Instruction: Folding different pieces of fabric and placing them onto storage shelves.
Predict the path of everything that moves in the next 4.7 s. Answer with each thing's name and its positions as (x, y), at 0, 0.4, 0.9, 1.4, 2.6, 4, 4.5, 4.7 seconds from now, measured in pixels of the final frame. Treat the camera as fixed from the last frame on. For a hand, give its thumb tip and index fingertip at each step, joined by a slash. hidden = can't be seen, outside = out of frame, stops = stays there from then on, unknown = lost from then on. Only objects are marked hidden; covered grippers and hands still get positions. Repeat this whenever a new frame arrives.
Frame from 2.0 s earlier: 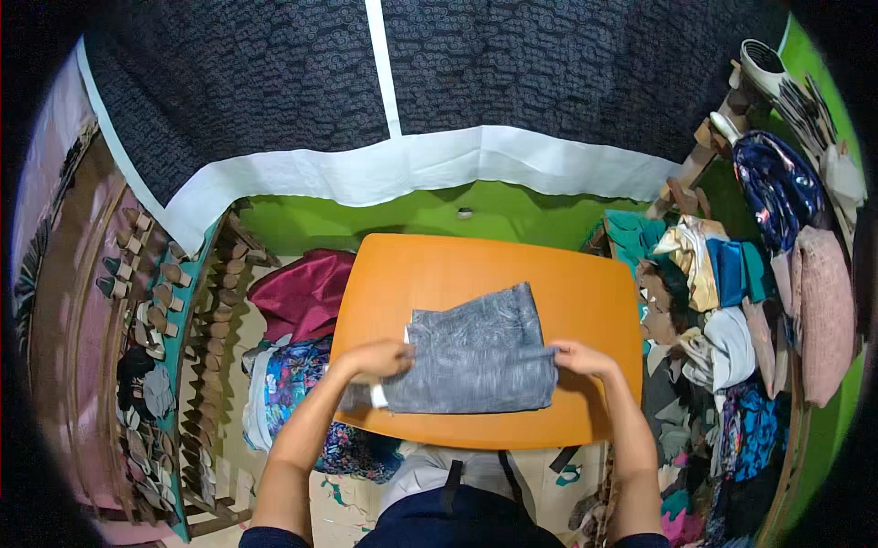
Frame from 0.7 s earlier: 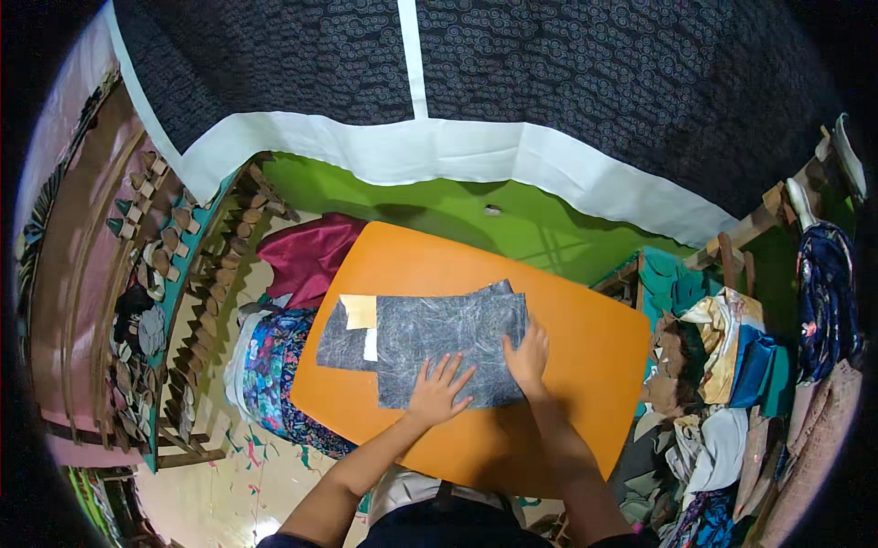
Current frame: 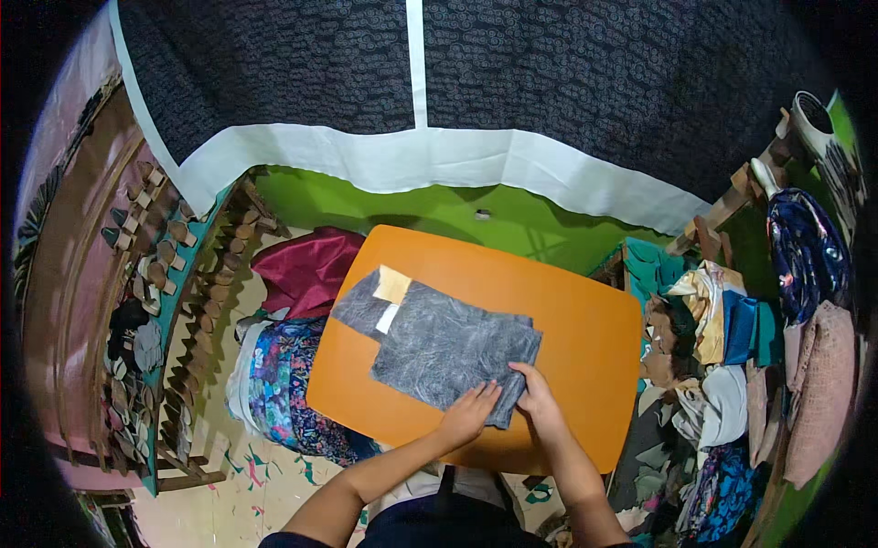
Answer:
grey denim-look fabric with cream backing: (446, 348) (463, 353) (439, 344) (405, 333) (415, 344) (469, 366) stops
left hand: (485, 417)/(495, 387) (476, 431)/(477, 385) (409, 332)/(423, 324) (376, 340)/(382, 324) (395, 345)/(379, 320) (449, 369)/(451, 345) (445, 364)/(443, 340) (443, 360)/(420, 328)
right hand: (509, 366)/(507, 359) (529, 359)/(532, 341) (478, 313)/(515, 265) (438, 313)/(442, 291) (441, 365)/(449, 351) (473, 385)/(487, 362) (507, 395)/(530, 387) (474, 413)/(505, 406)

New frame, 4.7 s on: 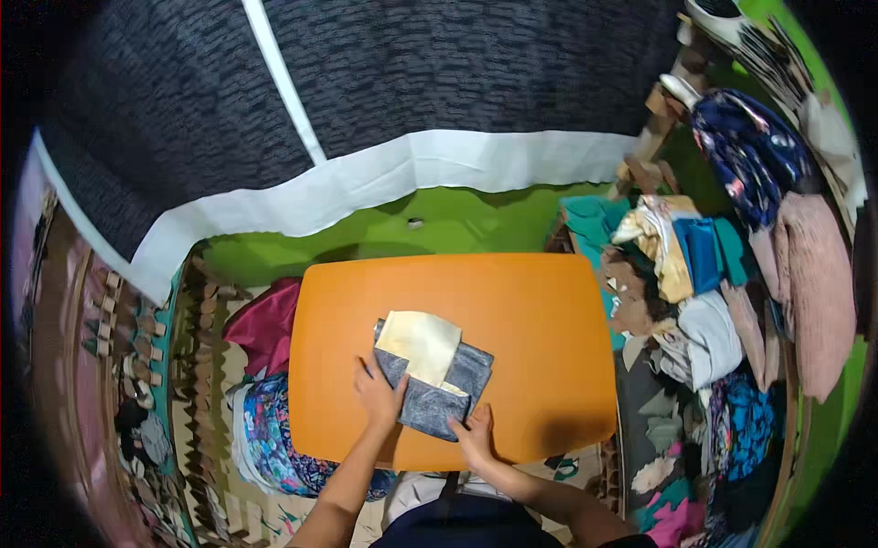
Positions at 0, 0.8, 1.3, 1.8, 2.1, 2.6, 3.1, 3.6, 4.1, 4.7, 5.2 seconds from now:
grey denim-look fabric with cream backing: (431, 373) (565, 407) (796, 492) (786, 481) hidden (808, 424) (820, 430) (816, 446) (817, 443) (821, 428) (822, 413)
left hand: (404, 377)/(371, 354) (532, 398)/(525, 367) (776, 473)/(791, 437) (787, 438)/(795, 404) (834, 396)/(841, 372) (811, 384)/(826, 369) (794, 434)/(811, 420) (763, 453)/(781, 457) (794, 431)/(806, 426) (777, 446)/(798, 434) (792, 408)/(799, 402)
right hand: (451, 418)/(482, 402) (580, 434)/(597, 421) unknown

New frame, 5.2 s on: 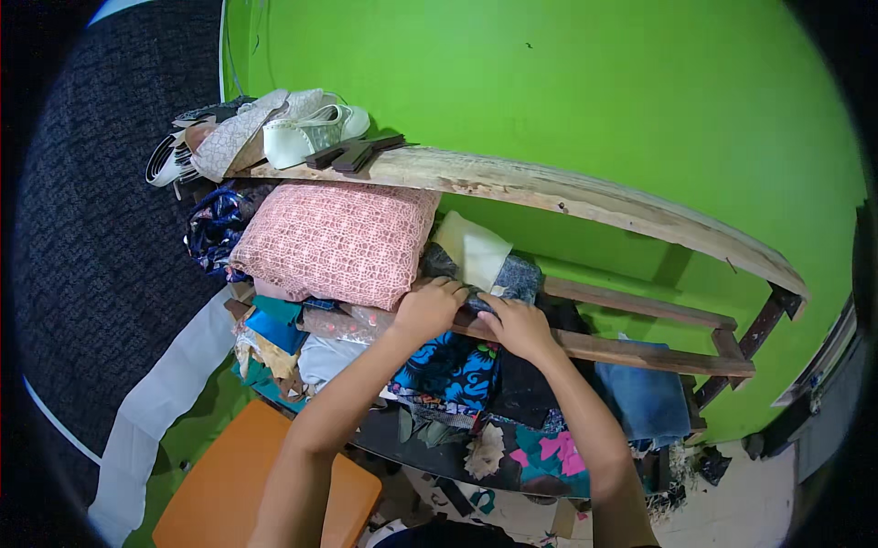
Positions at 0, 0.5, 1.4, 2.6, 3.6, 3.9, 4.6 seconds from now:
grey denim-look fabric with cream backing: (480, 269) (480, 280) (478, 336) hidden hidden hidden hidden
left hand: (457, 308)/(462, 293) (469, 348)/(471, 308) outside unknown
right hand: (485, 317)/(489, 298) (483, 340)/(487, 303) outside outside unknown

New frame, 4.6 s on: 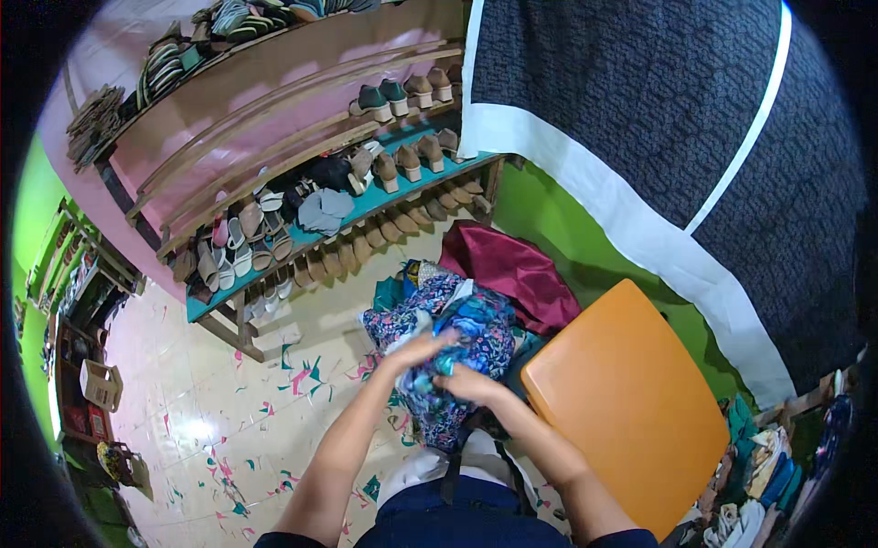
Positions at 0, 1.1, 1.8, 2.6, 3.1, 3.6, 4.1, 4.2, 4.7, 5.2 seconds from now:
shiny blue floral fabric with white backing: (466, 342) (463, 316) (480, 302) (482, 231) (466, 302) (489, 335) (567, 477) (583, 510) outside (695, 524)
left hand: (434, 337)/(434, 343) (464, 315)/(448, 322) (475, 351)/(482, 343) (421, 295)/(426, 301) (441, 364)/(441, 359) (452, 383)/(457, 385) (534, 507)/(528, 483) (545, 521)/(542, 499) outside/(575, 538) (643, 431)/(618, 434)
right hand: (418, 382)/(414, 372) (451, 361)/(448, 355) (470, 313)/(505, 322) (440, 313)/(442, 285) (474, 349)/(469, 356) (514, 367)/(519, 345) (606, 471)/(612, 436) (625, 489)/(633, 456) (670, 544)/(678, 526) (770, 473)/(764, 465)

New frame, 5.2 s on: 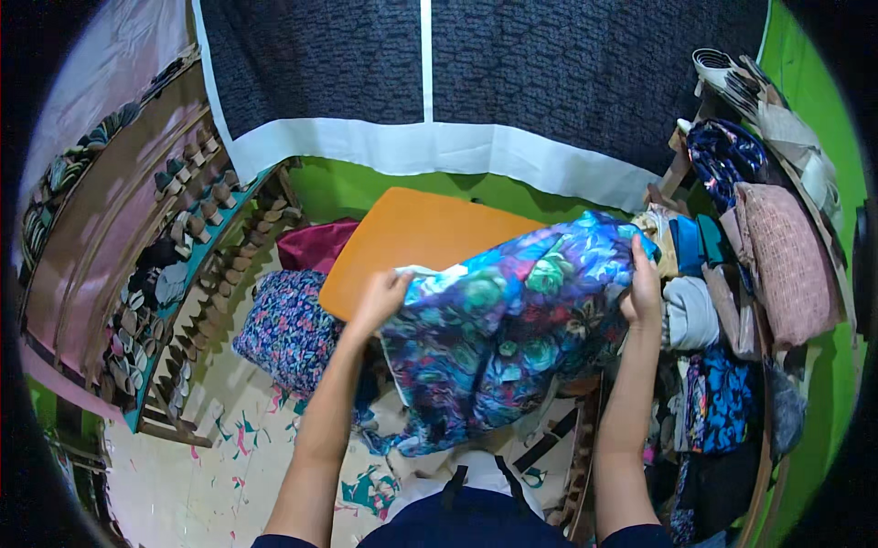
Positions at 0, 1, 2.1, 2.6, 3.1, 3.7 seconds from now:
shiny blue floral fabric with white backing: (501, 322) (504, 325) (489, 357) (495, 356) (509, 364) (470, 366)
left hand: (412, 274)/(399, 291) (473, 311)/(468, 313) (292, 296)/(295, 304) (453, 335)/(440, 300) (491, 340)/(471, 315) (344, 341)/(330, 325)
right hand: (632, 235)/(615, 233) (521, 301)/(513, 309) (677, 293)/(670, 289) (595, 310)/(578, 291) (575, 386)/(557, 387) (567, 376)/(557, 348)

